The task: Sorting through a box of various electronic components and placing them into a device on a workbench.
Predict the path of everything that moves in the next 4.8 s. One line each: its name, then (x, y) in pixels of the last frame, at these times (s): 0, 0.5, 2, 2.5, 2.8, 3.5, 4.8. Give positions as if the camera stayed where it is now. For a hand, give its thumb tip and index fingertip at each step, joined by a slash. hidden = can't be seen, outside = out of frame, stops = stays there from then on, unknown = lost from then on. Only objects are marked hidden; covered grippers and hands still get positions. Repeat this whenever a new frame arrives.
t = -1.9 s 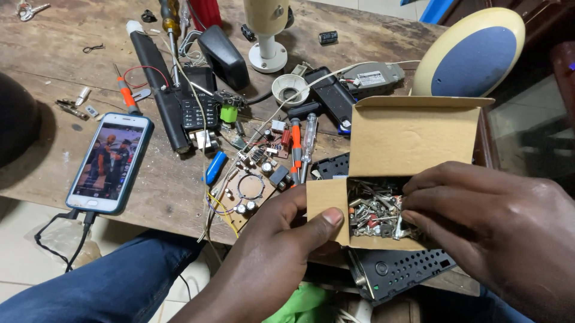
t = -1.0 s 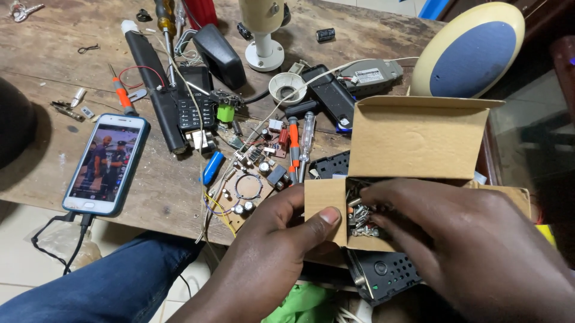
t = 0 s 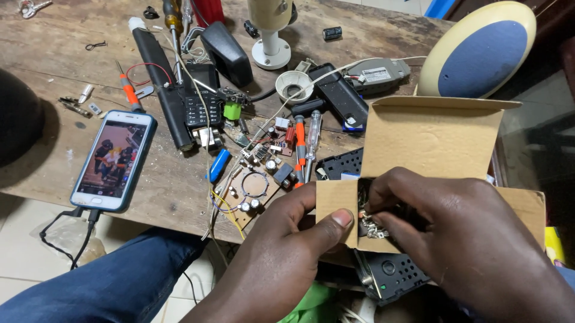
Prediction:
small silver screw: hidden hidden hidden (393, 213) (411, 207) (549, 157) hidden
black perforated set-top box: (395, 272) (395, 272) (395, 272) (395, 272) (395, 272) (395, 272) (443, 263)
left hand: (347, 211)/(361, 206) (347, 212)/(362, 199) (348, 212)/(364, 198) (346, 214)/(355, 208) (344, 214)/(356, 207) (355, 214)/(354, 193) (361, 209)/(365, 187)
right hand: (377, 222)/(379, 213) (386, 218)/(382, 202) (384, 213)/(386, 207) (404, 209)/(397, 205) (421, 203)/(413, 198) (546, 209)/(552, 167) (496, 243)/(493, 215)

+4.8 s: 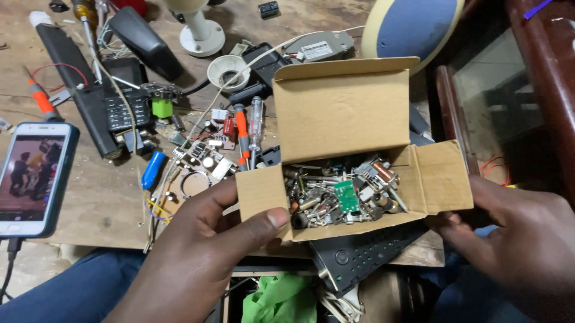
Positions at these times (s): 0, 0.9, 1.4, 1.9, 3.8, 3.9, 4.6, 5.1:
open cardboard box of components: (349, 161) (348, 160) (348, 161) (345, 159) (330, 171) (329, 173) (329, 174) (335, 175)
scissors with broken blue handle: hidden hidden hidden hidden (554, 159) (546, 167) (500, 188) (513, 180)
left hand: (292, 200)/(304, 174) (283, 213)/(294, 184) (282, 213)/(296, 190) (280, 204)/(290, 193) (264, 207)/(227, 154) (269, 215)/(228, 150) (283, 238)/(256, 169) (283, 236)/(259, 174)
right hand: (450, 213)/(446, 185) (445, 212)/(436, 195) (445, 214)/(436, 202) (459, 167)/(457, 150) (573, 149)/(554, 140) outside/(549, 146) (564, 162)/(555, 140) (503, 234)/(486, 189)

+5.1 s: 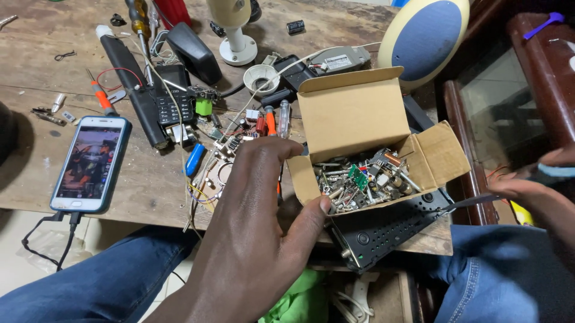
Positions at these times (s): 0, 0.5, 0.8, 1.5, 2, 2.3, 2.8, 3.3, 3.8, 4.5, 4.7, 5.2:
scissors with broken blue handle: (517, 182) (543, 173) (545, 218) (459, 234) (461, 232) (460, 242) (527, 229) (499, 239) (451, 221) (486, 245) (495, 253) (535, 268)
left hand: (323, 200)/(302, 154) (325, 204)/(307, 157) (378, 253)/(365, 224) (372, 273)/(393, 256) (406, 306)/(404, 262) (395, 287)/(411, 252) (382, 268)/(394, 232) (396, 291)/(400, 247) (375, 266)/(356, 283) (382, 269)/(376, 297) (389, 276)/(383, 287) (395, 279)/(389, 287)
right hand: (509, 232)/(492, 191) (557, 183)/(561, 175) (537, 231)/(565, 178) (529, 164)/(488, 195) (497, 163)/(482, 206) (502, 177)/(482, 213) (519, 199)/(503, 177) (508, 234)/(530, 196) (434, 228)/(416, 229) (461, 254)/(442, 252) (460, 258)/(441, 292) (493, 277)/(469, 267)

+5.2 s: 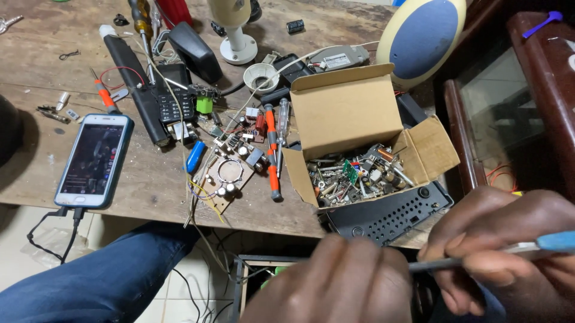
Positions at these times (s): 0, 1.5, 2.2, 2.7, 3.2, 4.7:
scissors with broken blue handle: (519, 249) (470, 89) hidden hidden hidden hidden
black-handled screwdriver: (276, 96) (276, 96) (276, 96) (276, 96) hidden (268, 0)
left hand: (386, 262)/(381, 270) outside (244, 192)/(252, 167) (272, 196)/(276, 183) (271, 110)/(281, 106) (296, 12)/(267, 19)
right hand: (479, 258)/(458, 251) (477, 100)/(472, 93) (443, 100)/(453, 82) (461, 80)/(464, 73) (472, 76)/(468, 77) (554, 72)/(531, 75)

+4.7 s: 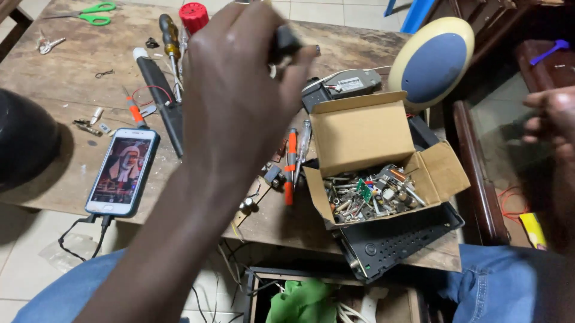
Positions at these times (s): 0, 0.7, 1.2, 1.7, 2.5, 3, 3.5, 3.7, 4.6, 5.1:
black-handled screwdriver: (286, 41) (566, 207) (505, 203) (502, 205) (503, 209) (523, 223) (509, 214) (502, 216) (492, 217) (490, 218)
black perforated set-top box: (398, 239) (398, 239) (398, 226) stops
left hand: (309, 50)/(284, 58) (476, 286)/(455, 276) (428, 281)/(443, 244) (423, 274)/(444, 238) (429, 275)/(442, 229) (429, 276)/(443, 232) (435, 278)/(438, 228) (432, 279)/(437, 232) (427, 282)/(428, 264) (423, 279)/(426, 262)
right hand: (552, 101)/(531, 103) (542, 211)/(564, 169) (495, 211)/(499, 175) (490, 215)/(492, 183) (486, 216)/(487, 197) (478, 211)/(492, 214) (463, 206)/(488, 206) (471, 217)/(489, 205) (471, 227)/(493, 209) (474, 228)/(497, 205)

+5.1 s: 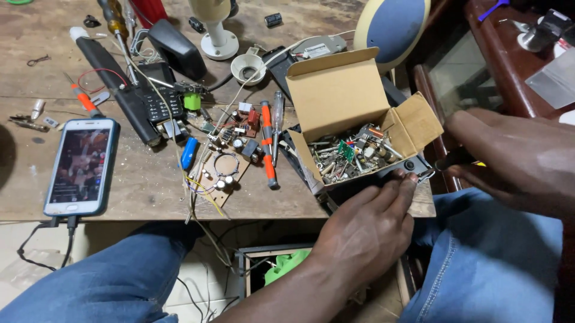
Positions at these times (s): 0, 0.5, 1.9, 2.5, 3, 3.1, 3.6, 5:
black-handled screwdriver: (456, 159) (439, 163) (446, 166) (447, 170) (441, 160) (446, 159) (444, 160) (441, 167)
left hand: (404, 223)/(405, 209) (398, 221)/(407, 196) (392, 228)/(394, 214) (392, 232)/(390, 226) (396, 216)/(402, 191) (399, 215)/(405, 189) (404, 209)/(409, 183) (403, 212)/(413, 178)
right hand: (444, 170)/(462, 146) (463, 169)/(448, 155) (443, 166)/(463, 174) (439, 172)/(459, 172) (440, 173)/(425, 155) (455, 167)/(432, 154) (449, 168)/(431, 153) (450, 172)/(437, 158)

